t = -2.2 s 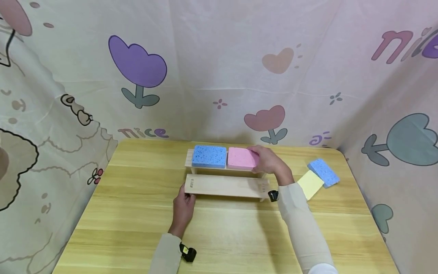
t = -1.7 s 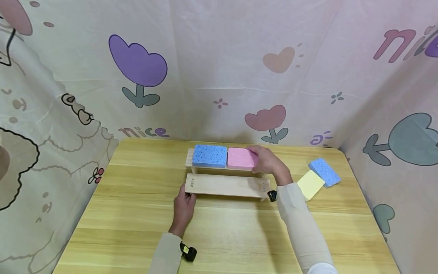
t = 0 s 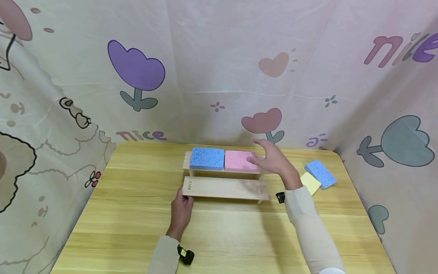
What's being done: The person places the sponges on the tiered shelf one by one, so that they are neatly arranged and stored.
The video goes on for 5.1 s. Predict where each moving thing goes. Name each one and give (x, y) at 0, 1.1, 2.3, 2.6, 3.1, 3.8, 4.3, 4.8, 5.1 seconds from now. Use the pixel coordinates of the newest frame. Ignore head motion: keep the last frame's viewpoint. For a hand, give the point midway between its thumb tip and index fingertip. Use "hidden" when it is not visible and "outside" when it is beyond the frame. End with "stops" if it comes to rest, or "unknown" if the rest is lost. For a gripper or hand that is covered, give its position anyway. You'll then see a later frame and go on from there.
right hand: (248, 149) (301, 157) (306, 189) (302, 192) stops

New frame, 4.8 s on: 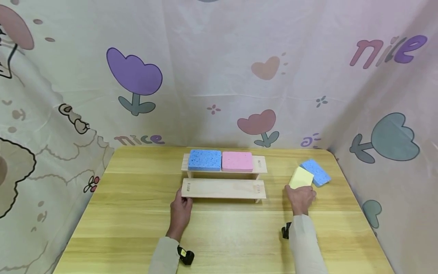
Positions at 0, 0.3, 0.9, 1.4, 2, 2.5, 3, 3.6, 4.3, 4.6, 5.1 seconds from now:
yellow sponge: (300, 180) (299, 180) (298, 175) (298, 169) (283, 164) (264, 162) (245, 165) (221, 176) (205, 188) stops
right hand: (295, 191) (296, 191) (296, 185) (300, 177) (287, 171) (267, 169) (249, 171) (224, 181) (209, 191) (206, 193) (205, 192)

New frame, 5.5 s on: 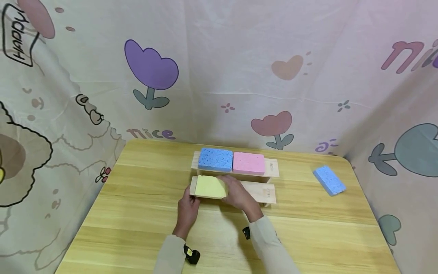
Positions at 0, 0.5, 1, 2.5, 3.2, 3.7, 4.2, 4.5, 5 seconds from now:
right hand: (215, 190) (215, 189) (215, 189) (250, 191) (296, 188) (319, 187) (331, 186) (334, 188) (336, 189)

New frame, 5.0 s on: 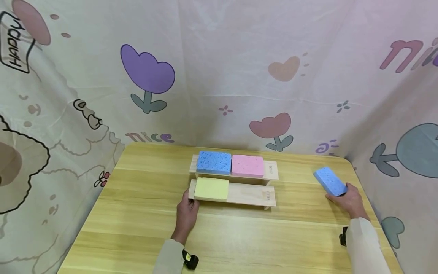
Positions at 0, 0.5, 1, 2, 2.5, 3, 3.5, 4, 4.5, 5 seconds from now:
blue sponge: (331, 182) (330, 182) (331, 181) (331, 179) (328, 173) (314, 167) (300, 170) (282, 179) (262, 192) (252, 195)
right hand: (337, 191) (335, 191) (337, 191) (338, 188) (335, 181) (320, 175) (307, 178) (289, 186) (266, 196) (258, 199)

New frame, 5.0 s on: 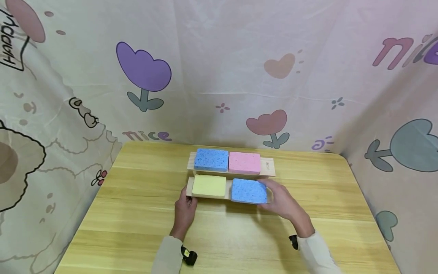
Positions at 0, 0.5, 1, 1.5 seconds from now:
right hand: (255, 195) (249, 195) (245, 193) (245, 192)

